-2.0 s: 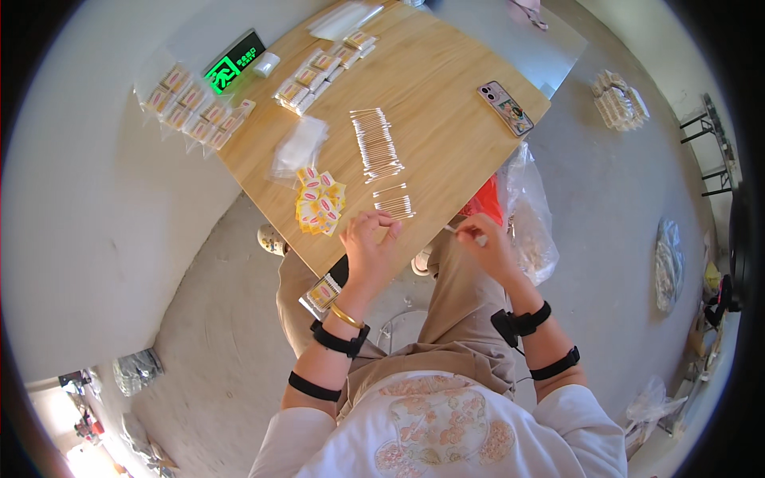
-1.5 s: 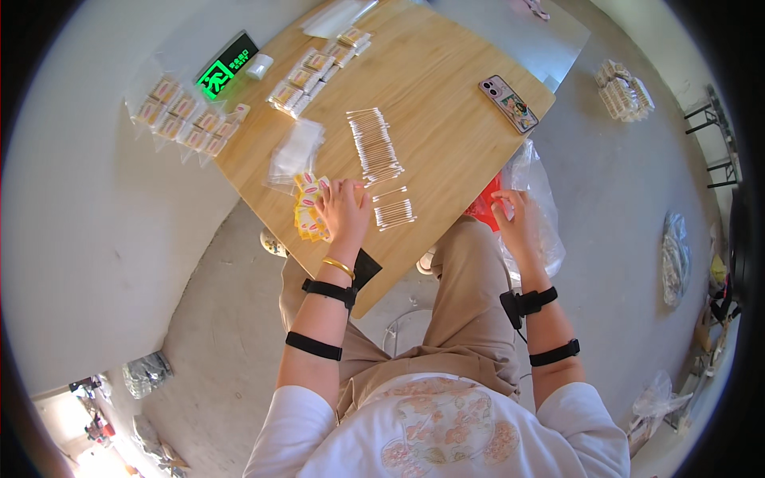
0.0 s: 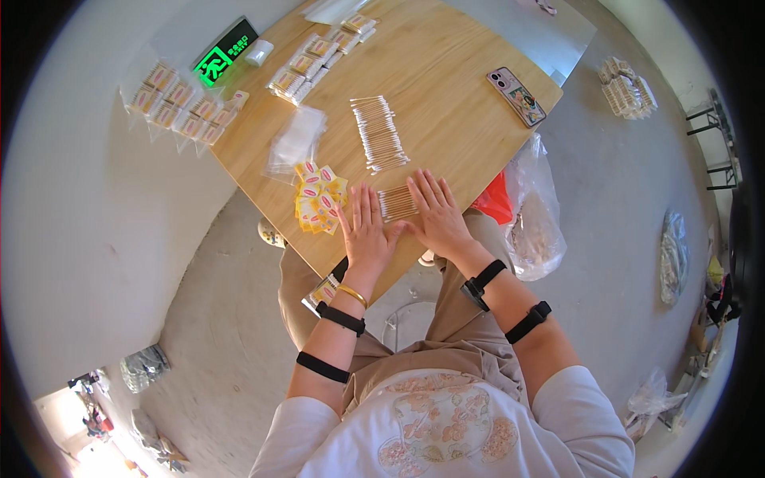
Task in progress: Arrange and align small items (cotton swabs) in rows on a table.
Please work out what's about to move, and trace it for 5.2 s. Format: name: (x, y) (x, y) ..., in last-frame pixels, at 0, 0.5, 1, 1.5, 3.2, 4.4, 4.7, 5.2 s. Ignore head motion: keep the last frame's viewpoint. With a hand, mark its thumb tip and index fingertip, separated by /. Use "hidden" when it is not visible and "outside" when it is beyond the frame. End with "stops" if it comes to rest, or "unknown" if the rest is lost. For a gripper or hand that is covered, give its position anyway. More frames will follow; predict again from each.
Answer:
small row of cotton swabs: (397, 202) (396, 201) (397, 201) (398, 201) (397, 201) (364, 251) (359, 261) (355, 267)
left hand: (402, 221)/(369, 189) (398, 218)/(369, 187) (386, 219)/(372, 196) (387, 224)/(377, 201) (392, 237)/(379, 215) (328, 274)/(303, 261) (313, 270)/(334, 281) (307, 275)/(330, 280)

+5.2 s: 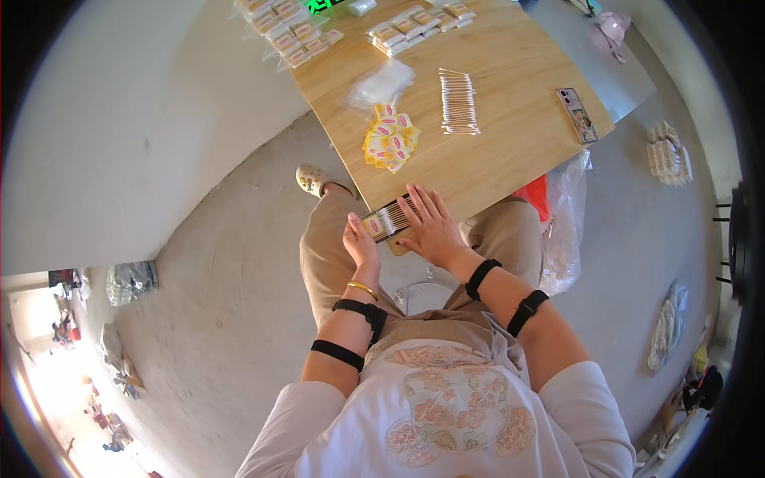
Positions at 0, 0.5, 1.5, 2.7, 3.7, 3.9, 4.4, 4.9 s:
small row of cotton swabs: (398, 216) (396, 217) (396, 218) (384, 222) hidden hidden hidden hidden
left hand: (347, 213)/(365, 226) (345, 215)/(361, 229) (351, 217)/(356, 234) (340, 223)/(337, 223) (454, 159)/(447, 132) stops
right hand: (398, 242)/(401, 198) (400, 243)/(402, 198) (403, 239)/(406, 194) (424, 212)/(431, 174) (459, 164)/(461, 137) (461, 165)/(461, 138) (463, 143)/(461, 129) (464, 137)/(460, 124)

